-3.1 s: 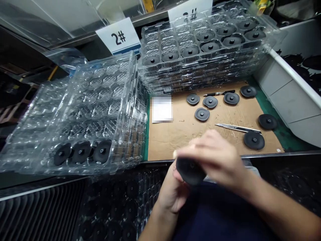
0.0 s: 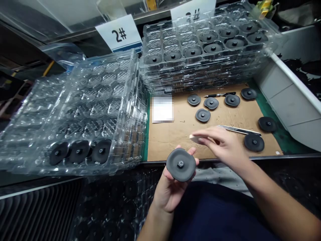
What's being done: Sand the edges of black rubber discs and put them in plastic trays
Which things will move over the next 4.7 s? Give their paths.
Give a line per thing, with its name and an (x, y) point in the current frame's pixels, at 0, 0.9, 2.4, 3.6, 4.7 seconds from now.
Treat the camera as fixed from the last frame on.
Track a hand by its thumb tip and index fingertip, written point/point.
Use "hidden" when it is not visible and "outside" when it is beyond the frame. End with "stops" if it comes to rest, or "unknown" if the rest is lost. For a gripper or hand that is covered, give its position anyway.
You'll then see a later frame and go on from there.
black rubber disc: (181, 165) (175, 163) (168, 167) (174, 180) (194, 178)
cream triangular sanding pad: (196, 139) (175, 172) (186, 145) (160, 166) (190, 140)
left hand: (170, 170)/(181, 149) (174, 171)/(175, 145) (156, 177)/(167, 151) (165, 172)/(178, 152) (200, 193)/(174, 156)
right hand: (200, 144)/(191, 141) (188, 182)/(172, 176) (188, 145)/(180, 144) (173, 166)/(162, 164) (207, 171)/(202, 166)

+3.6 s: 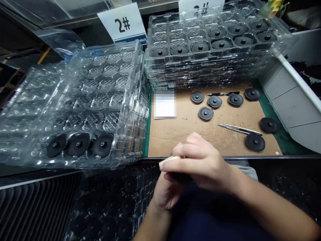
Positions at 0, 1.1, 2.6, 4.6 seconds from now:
black rubber disc: (181, 176) (200, 173) (84, 149) hidden
cream triangular sanding pad: (168, 161) (193, 137) stops
left hand: (172, 167)/(184, 148) (205, 190)/(182, 152) (79, 150)/(80, 150) (179, 144)/(181, 133)
right hand: (182, 161)/(171, 159) (214, 168)/(209, 163) (208, 152)/(206, 151) unknown

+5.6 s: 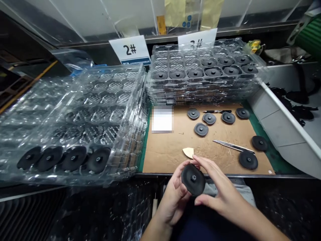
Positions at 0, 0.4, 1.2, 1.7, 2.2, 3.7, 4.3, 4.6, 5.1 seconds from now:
black rubber disc: (193, 179) (162, 178) (173, 177) (198, 185) (201, 194) hidden (185, 173) (186, 176) (186, 183)
cream triangular sanding pad: (189, 153) (184, 157) (164, 184) (208, 181) hidden (184, 160) (196, 158) (192, 161) (185, 168)
left hand: (186, 187)/(188, 162) (152, 185)/(158, 165) (170, 196)/(171, 163) (196, 204)/(191, 165) (195, 192)/(197, 169) unknown
right hand: (196, 196)/(196, 158) (184, 159)/(183, 153) (179, 193)/(165, 187) (213, 191)/(200, 182) (207, 178)/(192, 175) (197, 167)/(185, 164) (202, 166)/(193, 153) (183, 181)/(171, 178) (203, 200)/(188, 196)

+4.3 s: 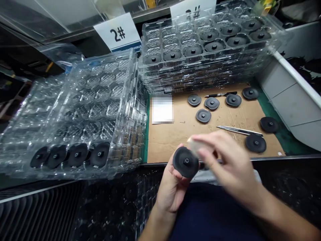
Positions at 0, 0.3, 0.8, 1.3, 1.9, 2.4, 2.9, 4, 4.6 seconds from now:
black rubber disc: (186, 162) (186, 166) (186, 172) (184, 176) (182, 181) (183, 175) (185, 170) (176, 169) (184, 174)
cream triangular sanding pad: (196, 146) (191, 150) (183, 157) (175, 165) (204, 162) (193, 157) (178, 151) (185, 178) (192, 146)
left hand: (178, 169)/(181, 149) (182, 166)/(179, 147) (181, 186)/(185, 152) unknown
right hand: (203, 154)/(192, 142) (183, 171)/(169, 168) (204, 189)/(188, 185) (189, 173)/(175, 171) (207, 161)/(202, 157) (193, 168)/(178, 167) (189, 154)/(178, 152) (194, 182)/(181, 179) (206, 155)/(199, 150)

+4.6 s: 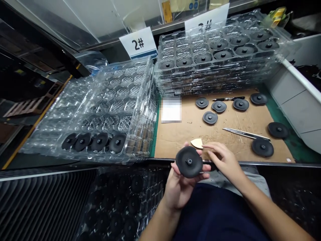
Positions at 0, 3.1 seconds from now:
black rubber disc: (189, 162) outside
cream triangular sanding pad: (197, 143) (203, 140)
left hand: (173, 162)/(186, 146) outside
right hand: (210, 152)/(203, 148) (204, 156)/(206, 159)

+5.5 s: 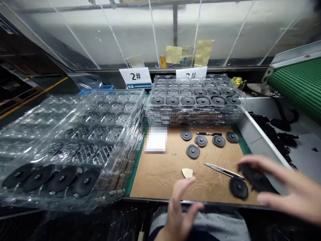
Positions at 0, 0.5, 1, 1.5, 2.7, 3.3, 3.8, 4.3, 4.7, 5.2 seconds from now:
black rubber disc: (256, 178) (200, 228) (150, 203) (161, 211) (192, 234) (184, 213) (179, 208) (180, 213) (183, 221) (182, 224)
cream triangular sanding pad: (188, 173) (188, 173) (183, 182) (166, 208) (172, 207) (211, 198) (165, 213) (188, 216) (195, 193) (206, 205)
left hand: (194, 204)/(184, 182) outside/(197, 210) (139, 206)/(150, 188) (158, 223)/(165, 190) (187, 235)/(191, 203) (176, 225)/(185, 192) (179, 225)/(181, 191) (176, 232)/(179, 190) (173, 235)/(182, 196) (171, 240)/(184, 196)
right hand: (250, 204)/(233, 173) (203, 224)/(188, 208) (179, 186)/(178, 181) (159, 218)/(147, 215) (202, 221)/(185, 217) (211, 205)/(205, 192) (185, 233)/(172, 222) (201, 232)/(187, 222) (206, 208)/(196, 196) (209, 210)/(201, 198)

